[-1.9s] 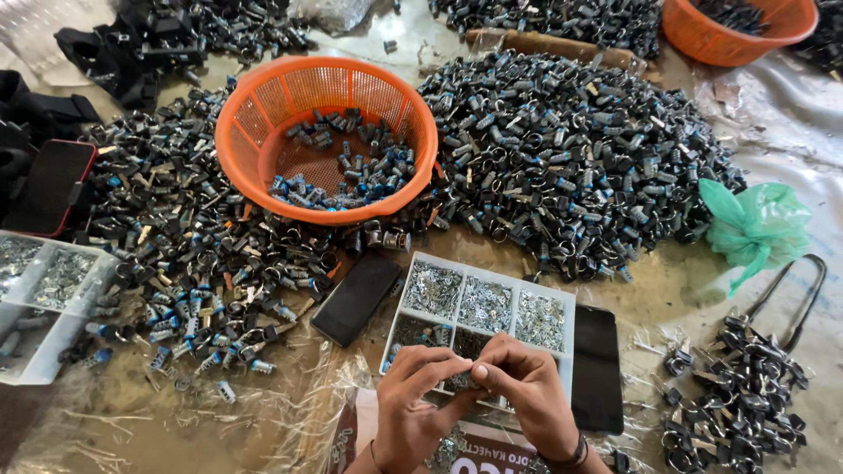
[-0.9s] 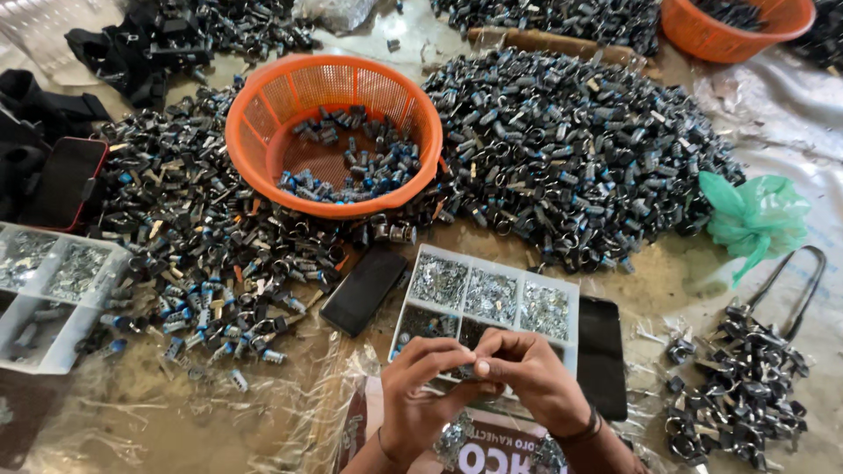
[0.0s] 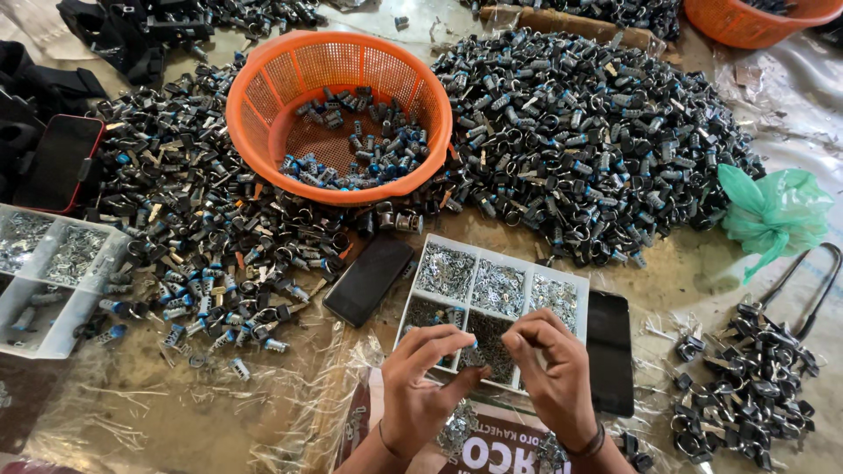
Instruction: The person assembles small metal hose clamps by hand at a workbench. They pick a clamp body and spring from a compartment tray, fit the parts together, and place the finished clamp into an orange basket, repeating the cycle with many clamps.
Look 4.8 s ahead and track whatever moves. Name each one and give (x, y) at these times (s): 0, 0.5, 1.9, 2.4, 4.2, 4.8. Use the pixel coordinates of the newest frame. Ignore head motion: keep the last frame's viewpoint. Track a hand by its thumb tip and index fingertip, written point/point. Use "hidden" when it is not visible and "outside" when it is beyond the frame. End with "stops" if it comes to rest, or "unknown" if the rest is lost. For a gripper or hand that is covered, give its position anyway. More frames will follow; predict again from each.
grey lock cylinder with blue cap: (472, 355) hidden (450, 341) (413, 325) (412, 403) (417, 450)
right hand: (506, 338)/(506, 344) (490, 356)/(493, 354) outside outside (455, 436)/(453, 416) (466, 472)/(482, 434)

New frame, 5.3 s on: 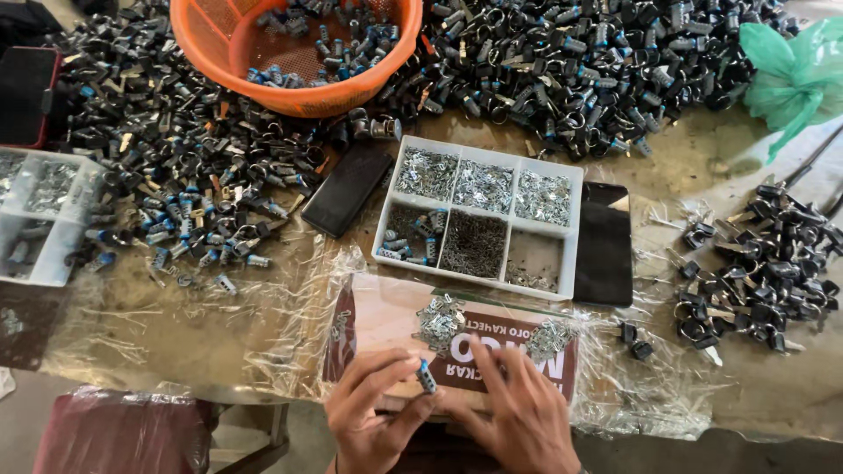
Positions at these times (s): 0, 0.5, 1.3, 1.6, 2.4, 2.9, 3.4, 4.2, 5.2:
grey lock cylinder with blue cap: (425, 378) (464, 412) (493, 435) (492, 432) hidden hidden hidden (474, 416) (500, 436)
left hand: (435, 394)/(413, 363) (471, 423)/(454, 390) (494, 462)/(487, 412) (496, 457)/(494, 414) (500, 450)/(500, 413) unknown
right hand: (448, 406)/(474, 336) (485, 443)/(478, 424) (499, 429)/(513, 422) (508, 436)/(509, 425) (507, 445)/(510, 429) unknown

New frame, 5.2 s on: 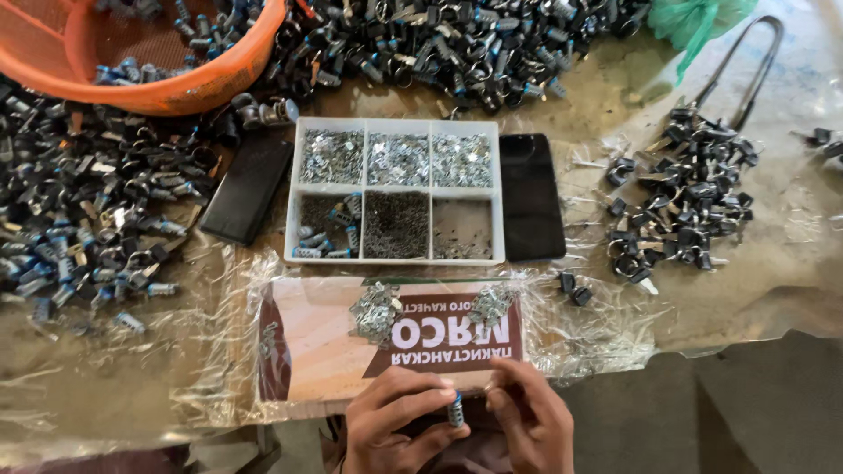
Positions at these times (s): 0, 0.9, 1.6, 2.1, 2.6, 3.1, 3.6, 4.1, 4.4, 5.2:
grey lock cylinder with blue cap: (456, 411) (468, 418) (465, 417) (468, 420) (467, 418) (457, 416) (462, 419) (460, 417) (464, 420) (472, 423)
left hand: (465, 432)/(448, 390) (472, 439)/(462, 397) (470, 438)/(457, 397) (467, 436)/(458, 395) (466, 440)/(465, 396) (465, 439)/(449, 396) (464, 442)/(453, 397) (461, 439)/(450, 394) (466, 442)/(455, 398) (471, 445)/(462, 402)
right hand: (495, 396)/(501, 369) (485, 409)/(483, 391) (499, 404)/(498, 396) (482, 422)/(494, 414) (483, 427)/(480, 409) (477, 411)/(483, 364) (483, 459)/(485, 447) (496, 426)/(497, 417) (484, 430)/(485, 421) (507, 421)/(497, 406)

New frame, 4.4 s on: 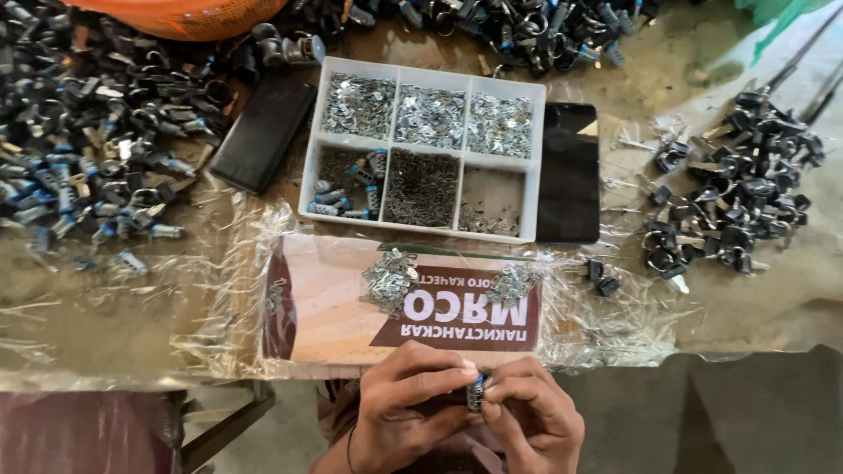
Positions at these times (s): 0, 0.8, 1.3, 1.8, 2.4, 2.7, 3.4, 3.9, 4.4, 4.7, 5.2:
grey lock cylinder with blue cap: (476, 392) (483, 396) (372, 376) (420, 384) (450, 391) (457, 397) (473, 407) (452, 393) (457, 396) (460, 397) (467, 406)
left hand: (475, 413)/(470, 371) (478, 417)/(476, 375) (387, 397)/(362, 355) (431, 404)/(412, 361) (458, 415)/(444, 366) (455, 415)/(446, 375) (472, 427)/(470, 390) (458, 417)/(444, 368) (462, 423)/(448, 375) (466, 420)/(454, 374) (470, 433)/(460, 380)
right hand: (490, 403)/(492, 395) (514, 397)/(505, 382) (432, 366)/(441, 332) (466, 391)/(472, 382) (492, 403)/(501, 393) (474, 408)/(483, 398) (494, 410)/(495, 390) (477, 352)/(506, 316) (486, 378)/(494, 352) (492, 410)/(499, 399) (492, 412)/(493, 406)

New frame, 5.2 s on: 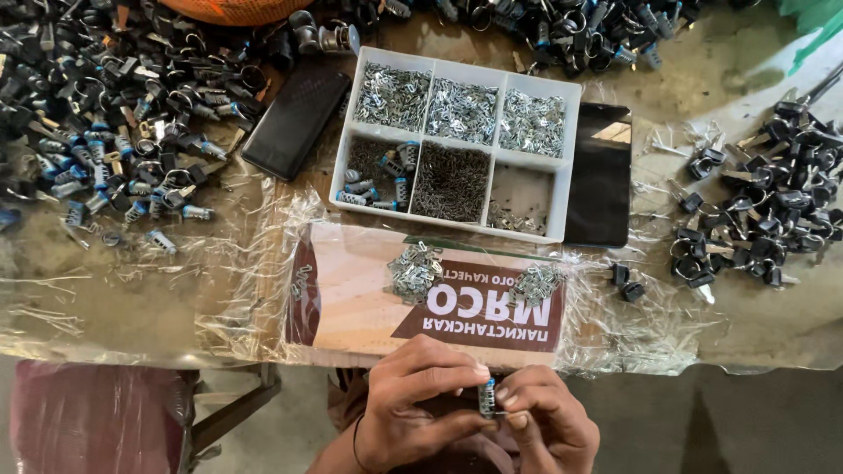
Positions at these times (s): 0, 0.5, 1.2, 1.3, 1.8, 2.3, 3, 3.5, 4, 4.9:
grey lock cylinder with blue cap: (487, 398) (494, 400) (474, 342) (473, 336) (472, 339) (466, 352) (465, 382) (408, 333) (399, 333) (432, 352)
black-headed keys on a ring: (626, 283) (626, 283) (627, 280) (630, 301) (523, 348) (525, 360) (513, 380) (549, 350) (552, 418) (447, 371)
left hand: (489, 424)/(482, 372) (491, 427)/(488, 374) (468, 347)/(474, 331) (468, 341)/(474, 325) (466, 336)/(473, 327) (461, 350)/(470, 339) (462, 382)/(461, 369) (407, 336)/(407, 315) (418, 344)/(424, 323) (422, 362)/(428, 348)
right hand: (508, 407)/(508, 400) (522, 404)/(519, 373) (613, 281)/(628, 263) (619, 300)/(631, 284) (517, 345)/(526, 330) (521, 355)/(530, 340) (512, 378)/(518, 361) (555, 360)/(562, 341) (565, 438)/(565, 431) (447, 369)/(455, 363)

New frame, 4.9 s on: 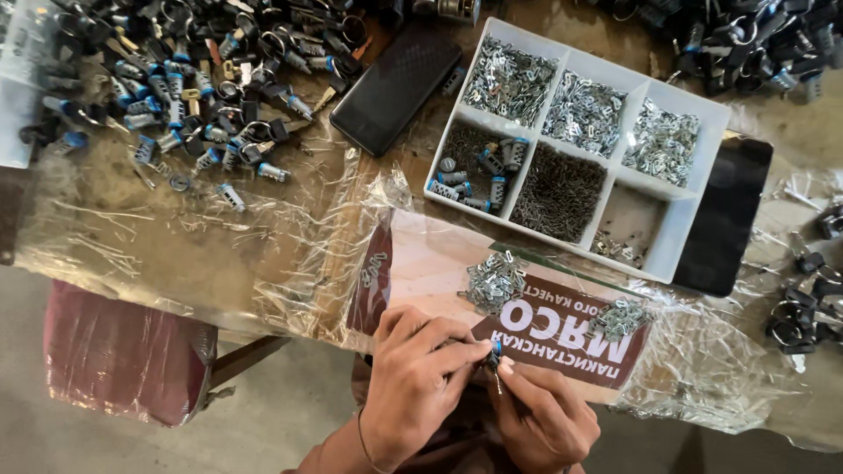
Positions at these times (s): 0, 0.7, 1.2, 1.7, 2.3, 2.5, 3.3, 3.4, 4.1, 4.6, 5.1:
grey lock cylinder with blue cap: (489, 350) (492, 359) (487, 349) (497, 382) (485, 397) (500, 404) (503, 404) (509, 404) (734, 19) hidden hidden
black-headed keys on a ring: (502, 373) (512, 383) (555, 380) (545, 396) (534, 412) (537, 413) (535, 407) (538, 404) (727, 74) hidden hidden
left hand: (475, 358)/(486, 346) (473, 374)/(488, 354) (479, 359)/(486, 342) (493, 388)/(498, 375) (478, 407)/(486, 395) (493, 416)/(496, 405) (509, 426)/(503, 380) (510, 432)/(517, 397) (440, 308)/(446, 286) (466, 288)/(469, 275) (452, 292)/(455, 284)
right hand: (493, 366)/(506, 364) (503, 387)/(518, 377) (540, 389)/(559, 369) (527, 404)/(538, 382) (517, 422)/(529, 398) (524, 424)/(536, 400) (520, 420)/(530, 398) (523, 412)/(532, 388) (725, 174)/(732, 133) (801, 300)/outside (804, 293)/(836, 277)

